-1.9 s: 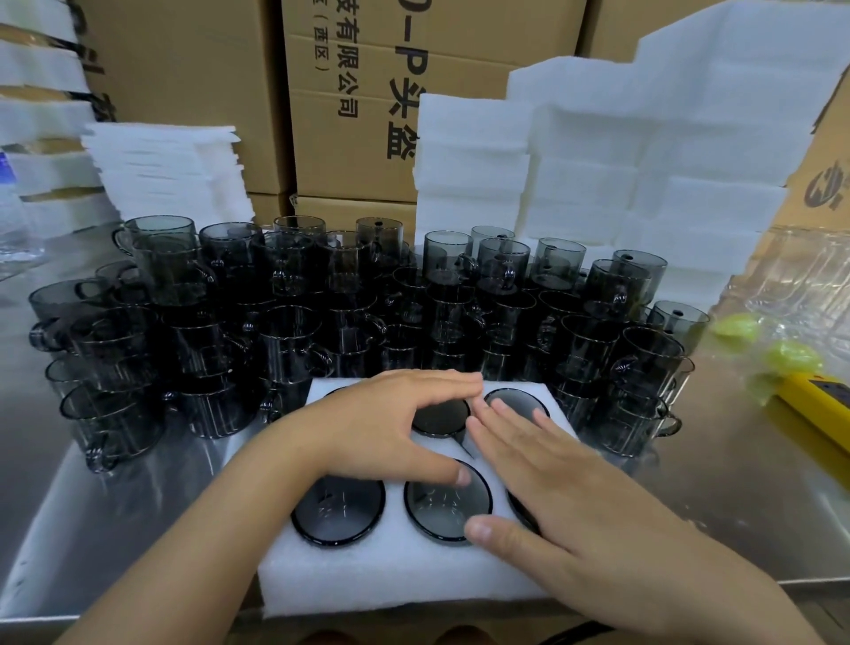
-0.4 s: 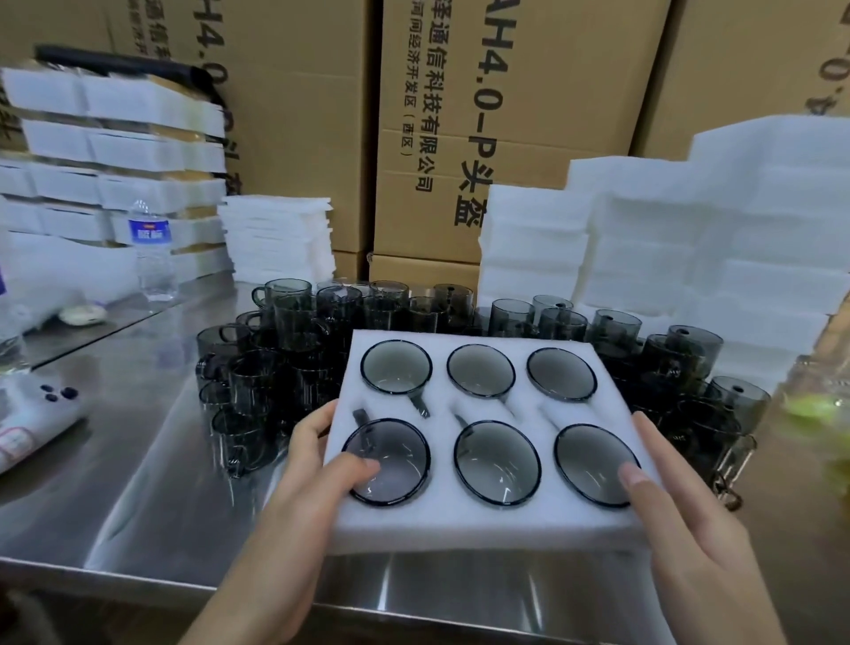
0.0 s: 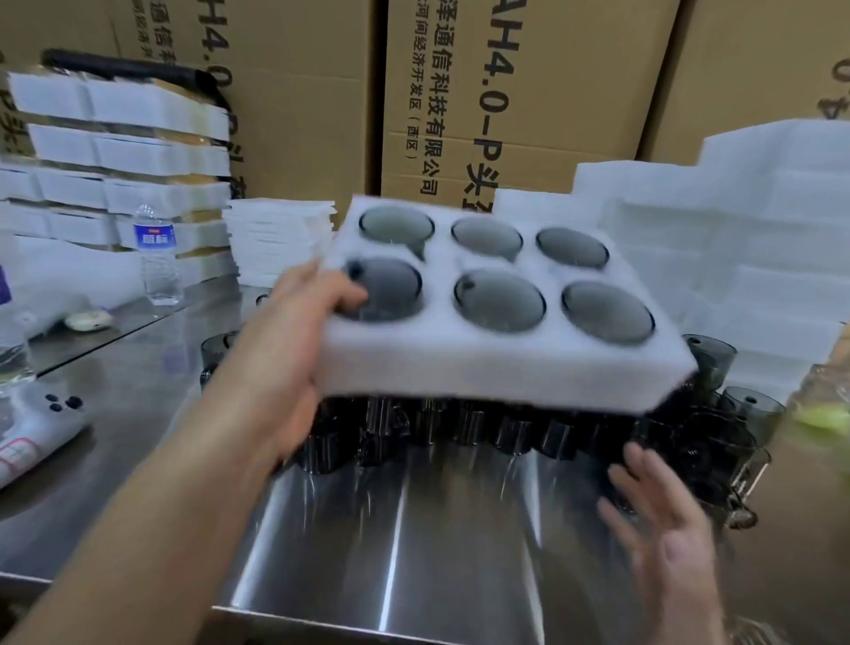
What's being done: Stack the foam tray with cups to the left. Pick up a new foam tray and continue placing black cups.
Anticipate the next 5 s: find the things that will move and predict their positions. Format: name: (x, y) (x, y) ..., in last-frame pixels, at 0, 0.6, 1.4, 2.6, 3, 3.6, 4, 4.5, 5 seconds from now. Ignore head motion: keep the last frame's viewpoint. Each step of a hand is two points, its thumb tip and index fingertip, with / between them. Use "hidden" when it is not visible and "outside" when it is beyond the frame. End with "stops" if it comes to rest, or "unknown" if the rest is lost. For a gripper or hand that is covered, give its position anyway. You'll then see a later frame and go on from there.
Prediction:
white foam tray filled with six cups: (498, 303) hidden hidden hidden (368, 278) stops
white six-slot foam tray: (545, 206) (545, 206) (545, 206) (545, 206) (545, 206) (483, 180) (535, 522) (532, 583) (528, 552)

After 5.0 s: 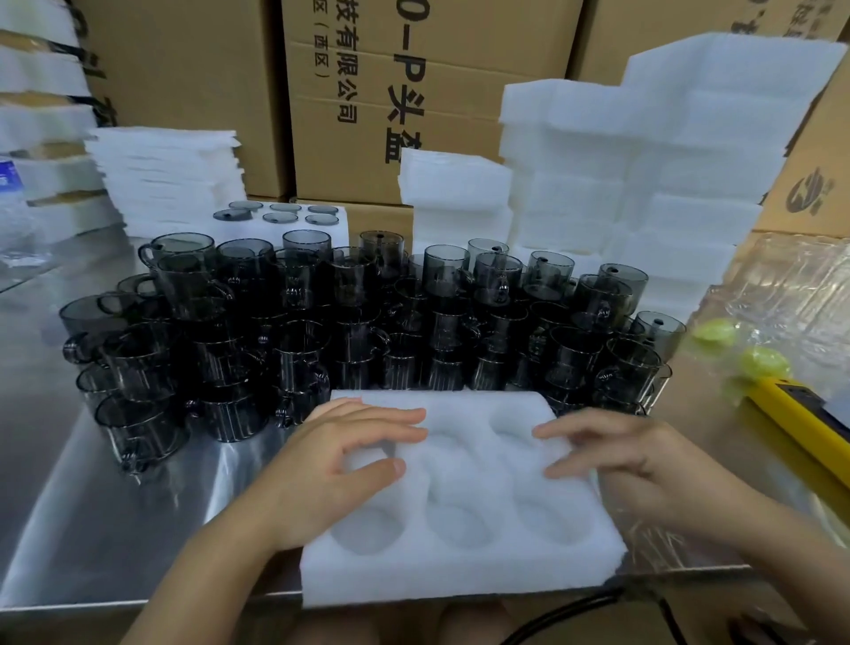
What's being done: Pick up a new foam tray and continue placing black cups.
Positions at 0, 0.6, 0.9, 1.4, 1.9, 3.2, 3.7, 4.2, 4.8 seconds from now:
smoky black glass cup: (600, 303) (600, 303) (595, 304) (432, 326) (396, 375) (369, 407) (368, 423) stops
left hand: (410, 467)/(437, 435) (396, 445)/(433, 440) (391, 444)/(432, 441) (388, 442)/(430, 434) (365, 462)/(372, 414) (372, 463)/(357, 361) (370, 461)/(368, 369) (357, 447)/(381, 387) (356, 450)/(389, 408)
right hand: (592, 462)/(540, 480) (622, 311)/(611, 287) (616, 300)/(612, 293) (466, 314)/(458, 324) (426, 373)/(420, 386) (354, 424)/(347, 353) (362, 455)/(338, 389) (359, 424)/(366, 417) (311, 352)/(303, 333)

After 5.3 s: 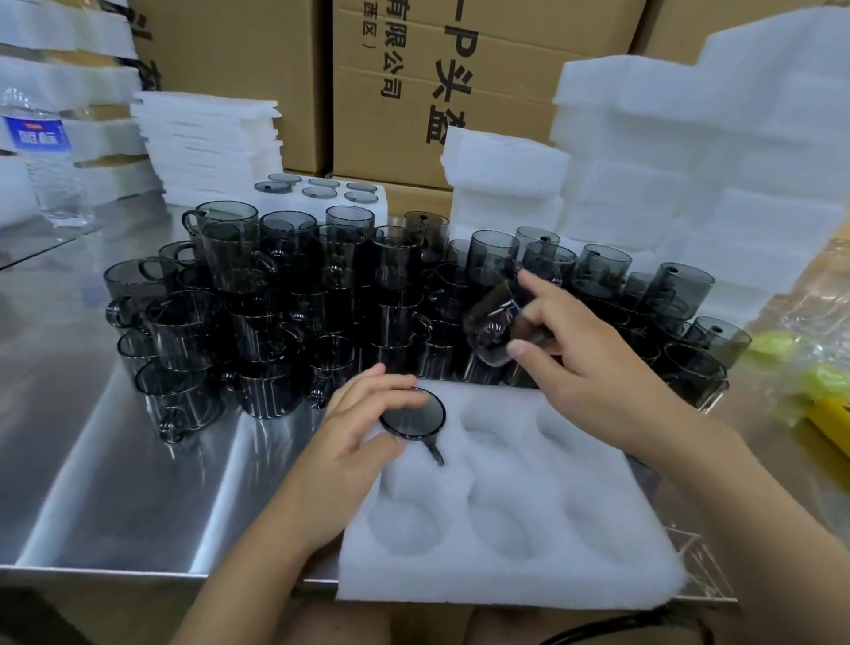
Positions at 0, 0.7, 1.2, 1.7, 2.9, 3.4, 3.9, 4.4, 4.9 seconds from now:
smoky black glass cup: (501, 323) (523, 369) (536, 363) (520, 394) (512, 419) (526, 417) stops
smoky black glass cup: (625, 359) (625, 359) (625, 359) (625, 359) (625, 359) (625, 359) (620, 359) (575, 357) (568, 383)
left hand: (394, 442)/(434, 402) (516, 416)/(512, 307) (497, 403)/(518, 315) (501, 433)/(520, 355) (498, 436)/(507, 377) (495, 437)/(506, 386) (497, 436)/(508, 387) (506, 416)/(511, 353) (529, 426)/(550, 311)
right hand: (508, 345)/(512, 348) (509, 400)/(525, 311) (549, 381)/(567, 310) (541, 398)/(506, 360) (495, 438)/(476, 389) (623, 364)/(638, 344) (611, 366)/(621, 361) (552, 375)/(564, 378) (522, 412)/(585, 345)

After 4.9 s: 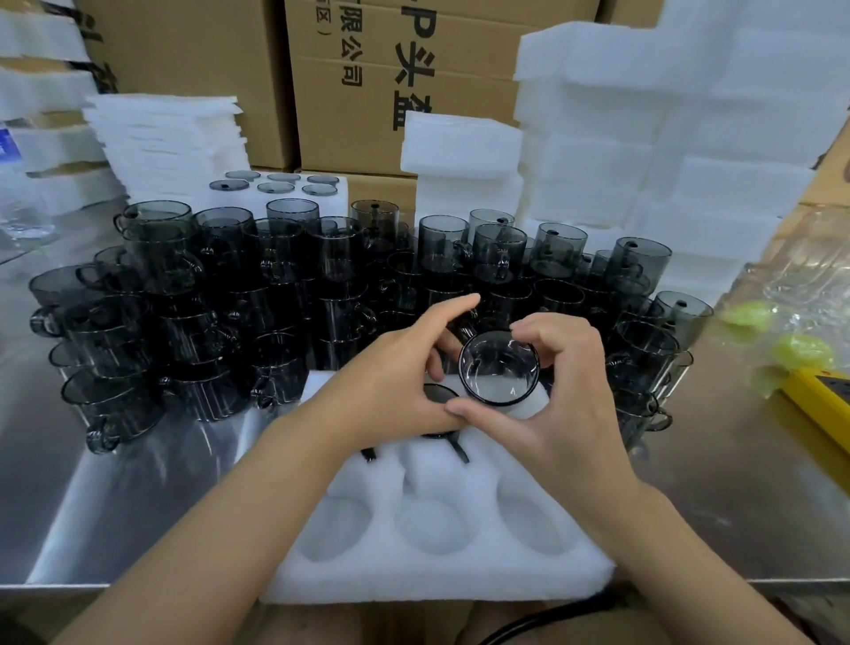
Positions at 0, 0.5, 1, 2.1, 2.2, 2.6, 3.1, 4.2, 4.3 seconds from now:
smoky black glass cup: (498, 368) (486, 368) (490, 362) (511, 404) (511, 403) (508, 411) stops
smoky black glass cup: (643, 355) (643, 355) (643, 355) (643, 355) (643, 355) (643, 355) (643, 355) (520, 302) (469, 305)
left hand: (471, 414)/(487, 295) (483, 419)/(489, 276) (474, 412)/(479, 280) (474, 427)/(503, 347) (473, 428)/(503, 348) (475, 429)/(494, 398) (476, 426)/(496, 405) (482, 405)/(468, 265) (477, 388)/(455, 251)
right hand: (451, 401)/(511, 327) (457, 407)/(486, 302) (471, 393)/(494, 308) (475, 359)/(517, 382) (489, 352)/(520, 380) (489, 369)/(520, 366) (506, 363)/(533, 357) (518, 336)/(520, 326) (474, 337)/(474, 324)

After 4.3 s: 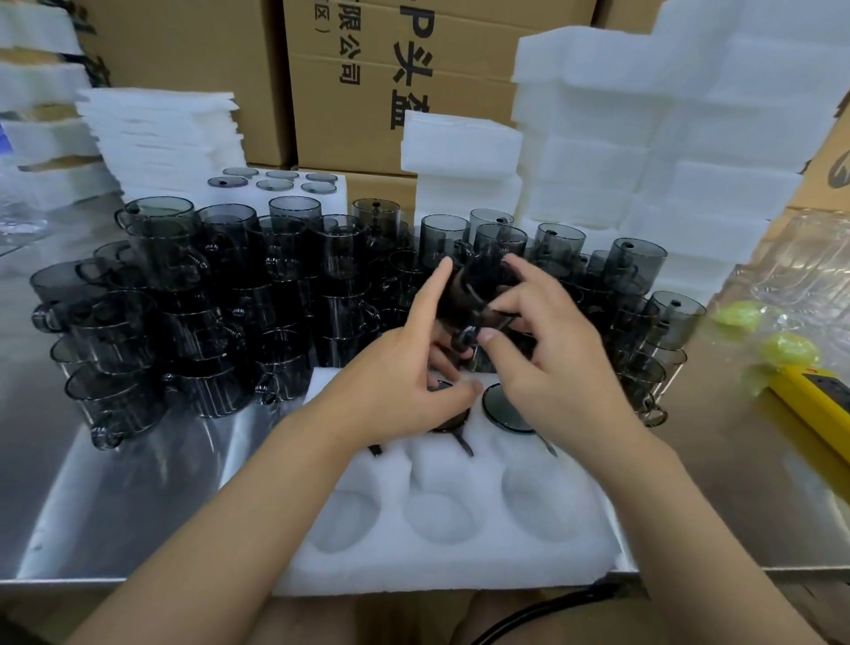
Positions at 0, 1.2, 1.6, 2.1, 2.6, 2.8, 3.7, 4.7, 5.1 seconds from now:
smoky black glass cup: (475, 303) (369, 440) (334, 471) (334, 489) (327, 499) (330, 500) stops
smoky black glass cup: hidden hidden hidden hidden hidden (558, 381) (558, 381) (550, 352) (465, 337)
left hand: (482, 384)/(462, 250) (341, 392)/(372, 378) (325, 424)/(340, 409) (305, 458)/(351, 400) (312, 455)/(350, 399) (312, 456)/(349, 402) (326, 456)/(352, 398) stops
right hand: (479, 334)/(480, 322) (307, 529)/(323, 393) (256, 536)/(294, 426) (281, 564)/(311, 448) (282, 583)/(292, 462) (293, 565)/(300, 454) (589, 344)/(578, 340) (570, 361)/(560, 355) (494, 342)/(495, 342)

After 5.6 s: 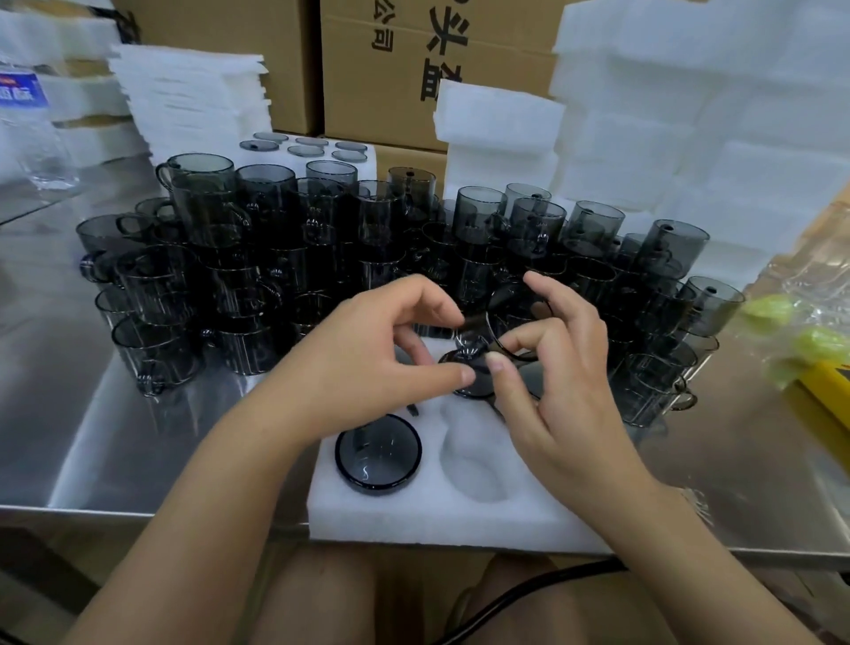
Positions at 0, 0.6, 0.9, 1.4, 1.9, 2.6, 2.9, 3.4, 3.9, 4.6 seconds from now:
smoky black glass cup: (502, 332) (504, 362) (512, 345) (528, 328) (536, 340) (515, 412) (515, 416) (503, 424) stops
left hand: (481, 375)/(474, 328) (464, 398)/(459, 390) (473, 380)/(471, 369) (489, 362)/(497, 339) (478, 360)/(482, 358) (459, 349)/(489, 322) (470, 358)/(490, 335) (506, 391)/(519, 362) (501, 387)/(515, 369) (502, 376)/(518, 367)
right hand: (490, 355)/(492, 352) (456, 396)/(523, 349) (466, 378)/(527, 316) (480, 356)/(534, 301) (482, 378)/(529, 301) (466, 445)/(486, 378) (465, 445)/(483, 379) (481, 434)/(477, 356) (493, 455)/(463, 395) (636, 399)/(633, 404)

